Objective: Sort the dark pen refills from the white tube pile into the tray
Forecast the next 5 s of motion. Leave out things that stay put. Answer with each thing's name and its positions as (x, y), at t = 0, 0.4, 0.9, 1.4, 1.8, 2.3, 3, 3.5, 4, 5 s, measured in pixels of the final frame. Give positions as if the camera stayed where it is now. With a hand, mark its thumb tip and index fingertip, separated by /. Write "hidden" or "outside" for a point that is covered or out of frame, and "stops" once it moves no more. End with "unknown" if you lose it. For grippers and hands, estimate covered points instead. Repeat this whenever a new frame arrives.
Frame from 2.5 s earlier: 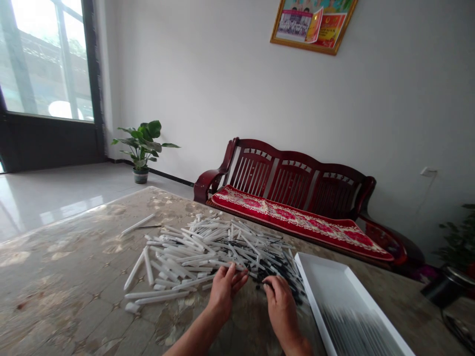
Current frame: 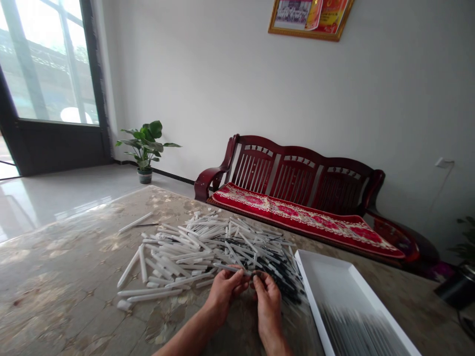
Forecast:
translucent white pen tube: (240, 271) (239, 271) (239, 271) (240, 272) (240, 271) (238, 271) (232, 267) (231, 266) (235, 263) (259, 277)
left hand: (246, 270)/(241, 271) (248, 273)/(241, 272) (250, 275)/(243, 274) (251, 276)/(245, 276) (252, 276)/(244, 276) (251, 275)/(244, 276) (235, 259)/(233, 263) (237, 259)/(235, 262) (242, 265)/(241, 270) (243, 280)/(250, 282)
right hand: (255, 275)/(253, 273) (255, 275)/(251, 279) (256, 278)/(252, 283) (257, 277)/(251, 289) (260, 277)/(252, 287) (257, 277)/(252, 288) (256, 283)/(253, 266) (257, 274)/(249, 271) (267, 261)/(267, 260) (269, 272)/(271, 270)

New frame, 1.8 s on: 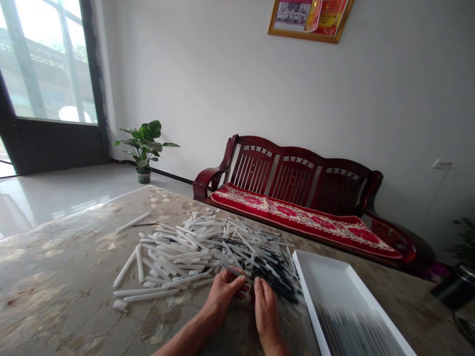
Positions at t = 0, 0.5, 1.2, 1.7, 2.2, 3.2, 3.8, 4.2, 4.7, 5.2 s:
translucent white pen tube: (237, 271) (235, 271) (229, 267) (228, 266) (232, 263) (257, 277) (265, 282) (370, 290) (390, 338) hidden
left hand: (249, 276)/(242, 276) (248, 275)/(241, 276) (233, 259)/(231, 263) (234, 259)/(232, 262) (239, 264)/(238, 270) (241, 280)/(247, 282) (250, 290)/(253, 292) (243, 284)/(248, 283) (242, 287)/(246, 289) (232, 274)/(239, 275)
right hand: (257, 276)/(249, 286) (254, 277)/(249, 288) (254, 283)/(250, 266) (255, 274)/(247, 271) (264, 261)/(265, 260) (266, 272)/(268, 270) (263, 279)/(260, 277) (356, 284)/(360, 296) (393, 317)/(400, 309) (330, 299)/(322, 291)

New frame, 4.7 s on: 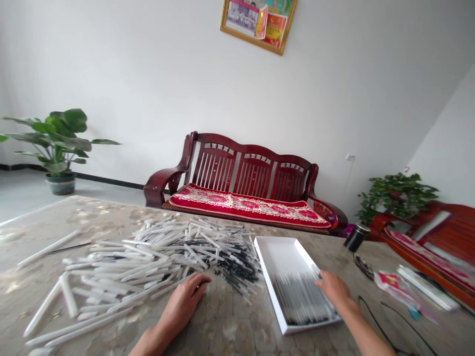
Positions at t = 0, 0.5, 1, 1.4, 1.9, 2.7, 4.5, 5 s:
long white plastic tube: (43, 309) (43, 309) (43, 309) (55, 296) (52, 302) (47, 304) stops
left hand: (206, 284)/(211, 284) (195, 274)/(202, 273) (128, 303)/(123, 270) (134, 310)/(117, 274) (180, 290)/(166, 259) (158, 314)/(172, 277) (183, 281)/(186, 258) (208, 267)/(207, 273)
right hand: (320, 269)/(324, 262) (281, 270)/(276, 265) (213, 302)/(202, 288) (218, 294)/(211, 279) (216, 287)/(211, 275) (218, 282)/(216, 282) (229, 274)/(227, 274) (229, 275)/(225, 273)

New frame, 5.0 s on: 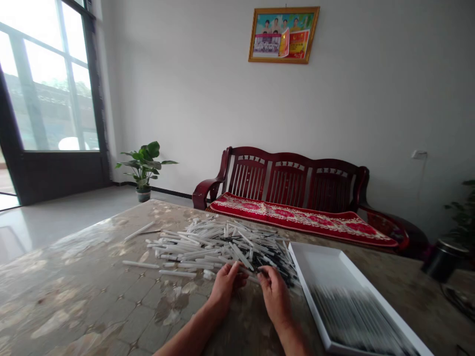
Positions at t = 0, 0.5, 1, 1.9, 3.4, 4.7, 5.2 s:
translucent white pen tube: (247, 272) (242, 266) (242, 266) (233, 264) (244, 270) (239, 264) (242, 265)
left hand: (243, 260)/(243, 267) (243, 262)/(242, 263) (243, 259)/(242, 263) (235, 257)/(233, 261) (248, 267)/(245, 268) stops
right hand: (264, 273)/(260, 271) (281, 284)/(279, 283) (283, 284)/(281, 284) (272, 272)/(270, 274) (261, 282)/(255, 265) (283, 273)/(279, 271) (262, 271)/(262, 269)

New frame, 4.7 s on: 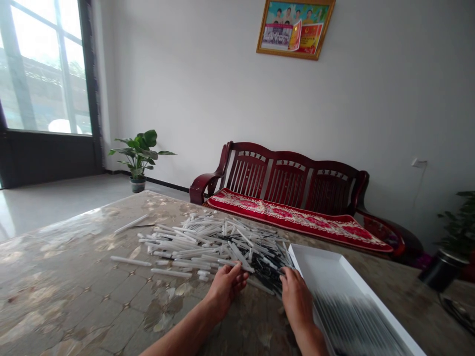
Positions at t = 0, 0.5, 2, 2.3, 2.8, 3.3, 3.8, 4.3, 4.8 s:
translucent white pen tube: (237, 265) (241, 266) (242, 268) (242, 268) (242, 268) (242, 270) stops
left hand: (243, 262)/(240, 266) (243, 265)/(242, 267) (247, 267)/(244, 268) (246, 267)/(244, 267) (244, 266)/(243, 266) (248, 267)/(244, 269) stops
right hand: (283, 276)/(278, 273) (263, 274)/(262, 271) (263, 273)/(262, 271) (262, 272)/(263, 272) (263, 273)/(263, 272) (261, 274)/(262, 273) (262, 273)/(259, 277) (262, 274)/(259, 279) (261, 273)/(259, 289)

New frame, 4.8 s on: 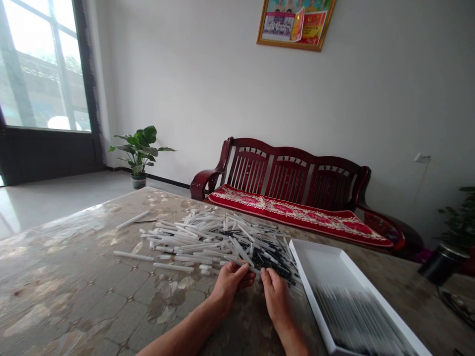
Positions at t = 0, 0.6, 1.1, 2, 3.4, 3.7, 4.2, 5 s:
translucent white pen tube: (245, 267) (245, 267) (245, 268) (248, 269) (235, 260) (237, 262) (238, 266) (238, 260)
left hand: (252, 263)/(246, 266) (252, 263)/(247, 266) (252, 263)/(247, 267) (253, 264)/(247, 271) (235, 249)/(234, 257) (241, 253)/(239, 261) (247, 257)/(244, 264) (240, 252)/(236, 258)
right hand: (262, 268)/(260, 283) (265, 266)/(261, 281) (262, 269)/(260, 282) (266, 266)/(262, 284) (283, 270)/(276, 257) (279, 267)/(272, 254) (278, 269)/(273, 262) (262, 264)/(262, 261)

